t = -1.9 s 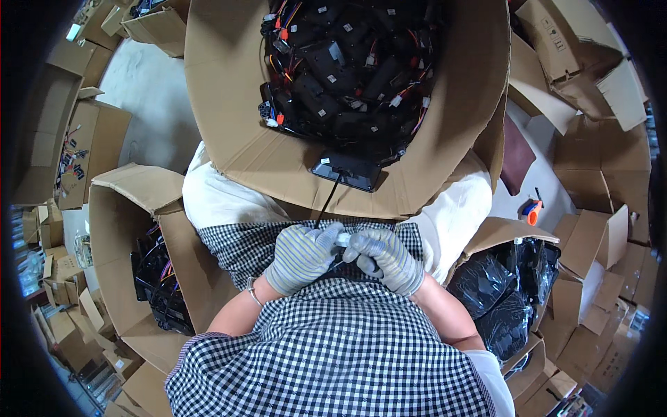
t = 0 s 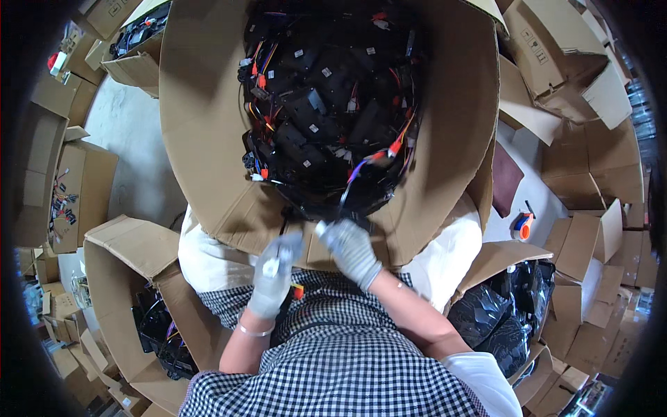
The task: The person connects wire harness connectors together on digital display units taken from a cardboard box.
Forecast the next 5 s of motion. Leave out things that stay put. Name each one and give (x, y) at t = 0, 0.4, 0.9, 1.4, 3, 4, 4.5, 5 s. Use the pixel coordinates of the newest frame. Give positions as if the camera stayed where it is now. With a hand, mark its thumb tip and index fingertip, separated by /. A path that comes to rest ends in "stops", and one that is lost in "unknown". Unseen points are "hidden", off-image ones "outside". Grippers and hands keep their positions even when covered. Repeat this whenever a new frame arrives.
black display unit with wire harness: (302, 212) (288, 225) (287, 230) (293, 221) (284, 215) (282, 228) (282, 223) (274, 226)
black display unit with wire harness: (349, 208) (334, 235) (331, 247) (337, 237) (349, 232) (341, 242) (336, 239) (341, 257)
black display unit with wire harness: hidden hidden hidden hidden (327, 205) (322, 227) (316, 215) (310, 226)
white test connector with wires: (322, 228) (316, 259) (310, 277) (313, 306) (295, 236) (335, 276) (322, 308) (300, 321)
left hand: (287, 247)/(297, 239) (237, 232)/(256, 218) (294, 278)/(302, 270) (299, 312)/(302, 299) (266, 281)/(269, 256) (316, 286)/(311, 272) (317, 318)/(317, 306) (295, 335)/(297, 327)
right hand: (329, 238)/(325, 234) (323, 268)/(320, 261) (325, 276)/(318, 289) (321, 305)/(320, 319) (305, 242)/(304, 240) (352, 274)/(342, 284) (329, 312)/(329, 318) (307, 324)/(312, 323)

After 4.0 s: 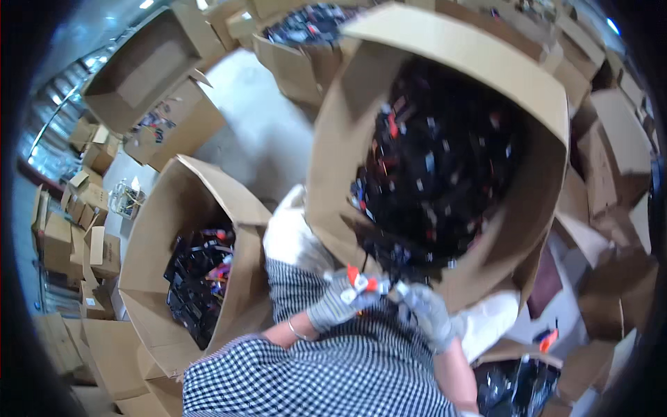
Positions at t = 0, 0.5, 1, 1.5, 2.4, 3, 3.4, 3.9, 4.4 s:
black display unit with wire harness: (371, 240) (371, 237) (358, 240) (350, 225) (356, 218) (359, 226) (355, 224) stops
black display unit with wire harness: (412, 269) (406, 267) (398, 288) (384, 267) (383, 245) (387, 257) (386, 258) (384, 260) (380, 261)
black display unit with wire harness: (404, 250) (400, 242) (385, 253) (373, 232) (381, 223) (388, 233) (381, 229) (378, 229) (374, 230)
white test connector with wires: (398, 291) (371, 316) (341, 324) (398, 212) hidden (391, 307) (369, 320) (356, 321) (444, 234)
left hand: (374, 297)/(377, 283) (362, 323)/(365, 315) (330, 333)/(335, 328) (283, 285)/(283, 289) (367, 267)/(370, 253) (362, 287)/(368, 288) (354, 299)/(351, 299) (348, 306)/(341, 304) (342, 309)/(343, 299)
right hand: (413, 292)/(398, 301) (378, 320)/(371, 328) (346, 328)/(348, 331) (396, 216)/(396, 221) (357, 310)/(359, 300) (393, 316)/(390, 321) (377, 324)/(376, 323) (363, 323)/(363, 322) (439, 242)/(434, 248)

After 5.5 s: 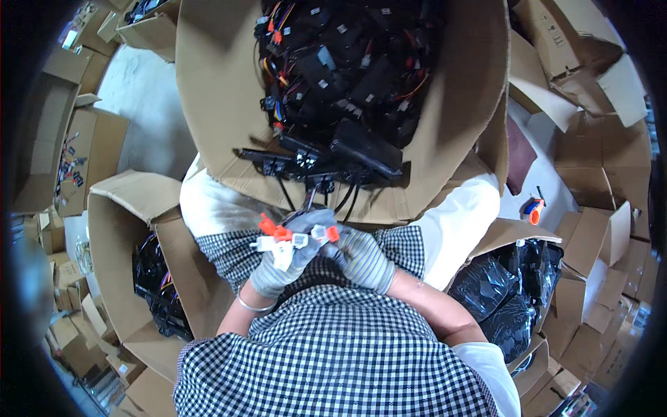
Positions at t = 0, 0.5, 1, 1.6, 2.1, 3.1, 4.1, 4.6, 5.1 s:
black display unit with wire harness: (269, 160) (272, 153) (274, 153) (278, 152) (253, 150) (258, 160) (259, 163) (253, 155) (263, 156)
black display unit with wire harness: (325, 178) (324, 175) (329, 174) (328, 174) (294, 187) hidden hidden hidden hidden
black display unit with wire harness: (305, 148) (309, 147) (310, 145) (311, 145) (281, 144) hidden hidden (284, 144) (295, 142)
black display unit with wire harness: (367, 148) (379, 153) (380, 161) (378, 164) (338, 188) (362, 210) hidden hidden hidden
black display unit with wire harness: (356, 175) (362, 171) (361, 174) (357, 174) (318, 201) hidden hidden hidden hidden
black display unit with wire harness: hidden hidden hidden hidden hidden (351, 147) (359, 184) (352, 172) (345, 166)
white test connector with wires: (352, 190) (334, 232) (330, 254) (317, 246) (390, 119) (371, 142) (358, 197) (352, 223) (320, 227)
left hand: (319, 241)/(326, 217) (315, 242)/(321, 228) (308, 257)/(315, 247) (299, 257)/(308, 245) (170, 254)/(184, 239) (280, 243)/(288, 240) (301, 188)/(311, 181) (258, 191)/(267, 178) (299, 232)/(295, 213)
right hand: (326, 249)/(321, 239) (344, 239)/(343, 248) (334, 251)/(335, 264) (320, 249)/(324, 263) (389, 118)/(380, 127) (377, 152)/(379, 142) (338, 251)/(332, 244) (358, 231)/(355, 224) (334, 229)/(329, 246)

